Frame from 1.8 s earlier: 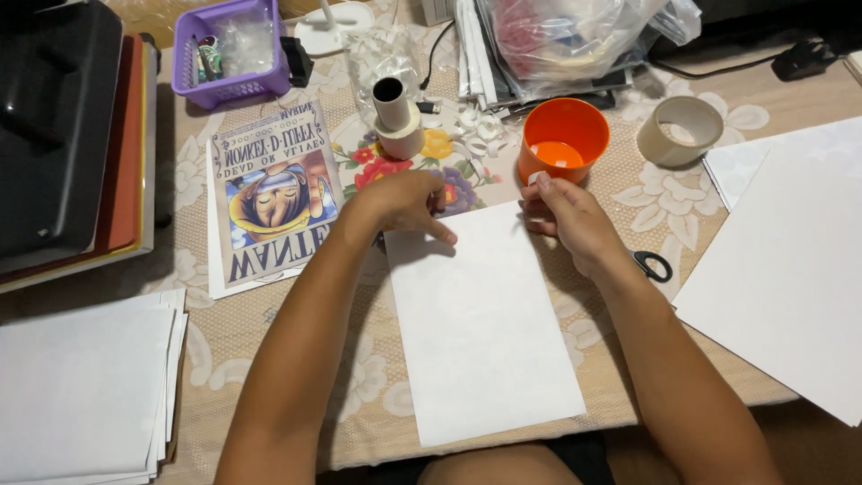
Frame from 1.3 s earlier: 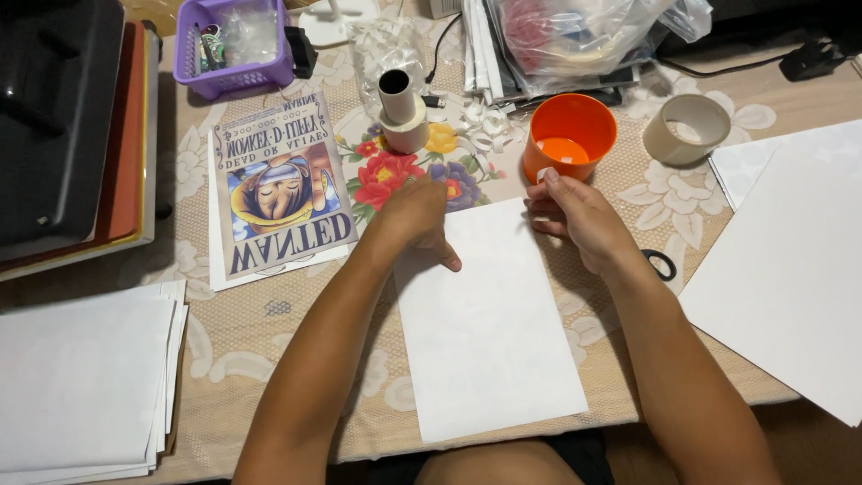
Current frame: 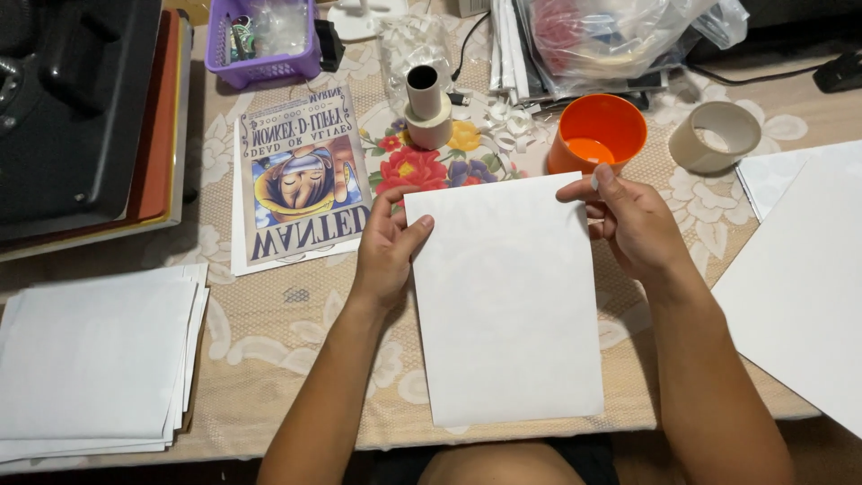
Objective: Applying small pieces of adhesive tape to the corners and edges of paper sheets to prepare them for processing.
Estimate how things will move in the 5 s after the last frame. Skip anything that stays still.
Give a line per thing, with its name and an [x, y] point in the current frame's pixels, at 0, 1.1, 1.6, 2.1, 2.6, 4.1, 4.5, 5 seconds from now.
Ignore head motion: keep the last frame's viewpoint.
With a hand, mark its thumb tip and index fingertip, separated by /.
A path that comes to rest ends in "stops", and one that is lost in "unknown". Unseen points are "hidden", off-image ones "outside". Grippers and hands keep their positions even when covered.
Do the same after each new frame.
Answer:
small piece of adhesive tape: [595, 179] [629, 165] [569, 159] [465, 166] [452, 182] [455, 182] [455, 182] [452, 200]
left hand: [430, 219]/[417, 189] [425, 200]/[414, 178] stops
right hand: [608, 174]/[570, 194] [646, 155]/[602, 163] [581, 152]/[570, 163] [468, 149]/[464, 149] [454, 173]/[455, 177] [454, 181]/[447, 178] [456, 163]/[445, 166] [451, 195]/[436, 174]

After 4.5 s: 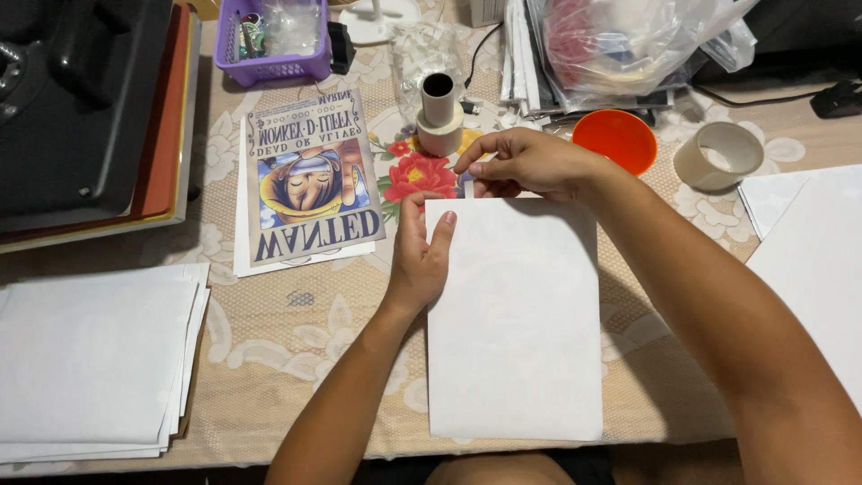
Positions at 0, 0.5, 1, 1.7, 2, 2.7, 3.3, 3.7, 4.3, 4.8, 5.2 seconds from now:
small piece of adhesive tape: [469, 189] [465, 206] hidden hidden hidden hidden hidden hidden hidden hidden hidden
small piece of adhesive tape: hidden hidden hidden hidden hidden hidden hidden [607, 161] [608, 138] [524, 225] [507, 243]
left hand: [447, 209]/[441, 195] [444, 209]/[439, 196] [447, 211]/[439, 195] [440, 211]/[434, 193] [426, 208]/[419, 194] [430, 219]/[424, 208] [428, 221]/[415, 209] [430, 222]/[417, 212] [433, 227]/[417, 215] [517, 250]/[516, 236] [494, 254]/[497, 243]
right hand: [470, 170]/[458, 171] [465, 201]/[450, 179] [465, 222]/[451, 191] [469, 214]/[456, 188] [531, 213]/[517, 193] [630, 139]/[618, 147] [623, 155]/[620, 166] [621, 158]/[605, 133] [615, 130]/[617, 122] [534, 220]/[536, 218] [520, 243]/[517, 246]

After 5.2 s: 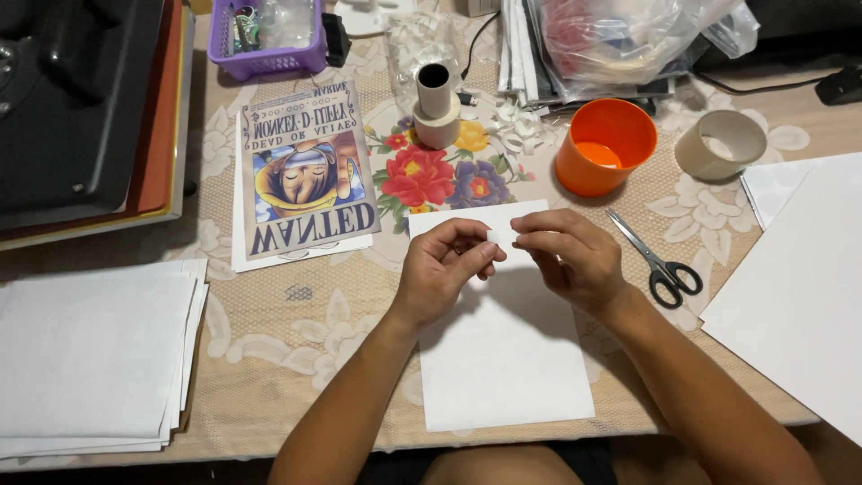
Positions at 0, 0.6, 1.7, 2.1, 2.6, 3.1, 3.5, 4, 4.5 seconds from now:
small piece of adhesive tape: [502, 237] [512, 248] [571, 219] [597, 225] [613, 206] [592, 202] [604, 193] [541, 171] [542, 170]
left hand: [490, 249]/[492, 238] [493, 254]/[497, 256] [493, 240]/[492, 243] [487, 132]/[496, 122] [501, 266]/[484, 195] [509, 269]/[499, 197] [507, 217]/[509, 197] [513, 222]/[510, 192] [513, 223]/[512, 193]
right hand: [515, 238]/[512, 240] [536, 242]/[525, 250] [581, 211]/[576, 205] [610, 215]/[576, 227] [617, 202]/[566, 223] [597, 196]/[551, 222] [617, 174]/[573, 196] [550, 156]/[537, 155] [551, 169]/[533, 160]

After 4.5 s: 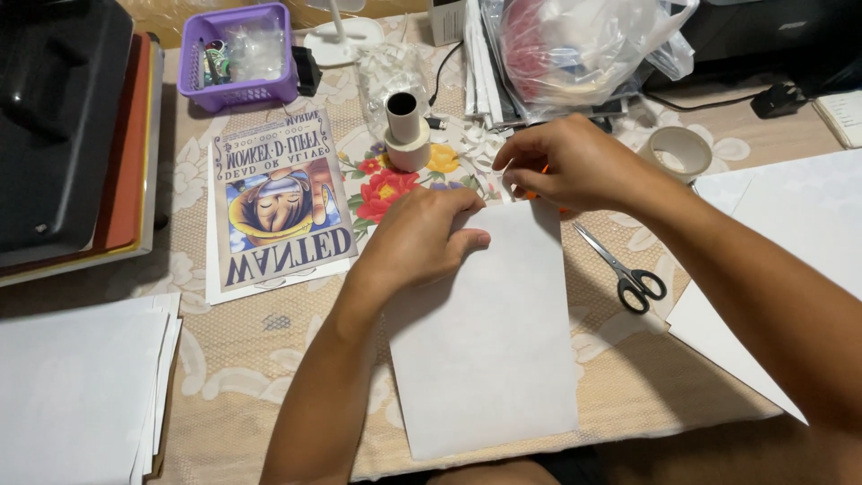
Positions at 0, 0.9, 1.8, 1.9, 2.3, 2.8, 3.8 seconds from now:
small piece of adhesive tape: [506, 189] [499, 195] [496, 194] [497, 203] [496, 212] hidden hidden
left hand: [483, 239]/[481, 211] [480, 238]/[478, 210] [479, 236]/[477, 210] [481, 237]/[479, 212] [478, 235]/[477, 211] [478, 236]/[478, 210] [434, 229]/[438, 216]
right hand: [515, 187]/[498, 179] [510, 192]/[491, 188] [503, 196]/[487, 184] [496, 201]/[483, 183] [495, 210]/[481, 184] [500, 218]/[485, 182] [510, 217]/[502, 180]

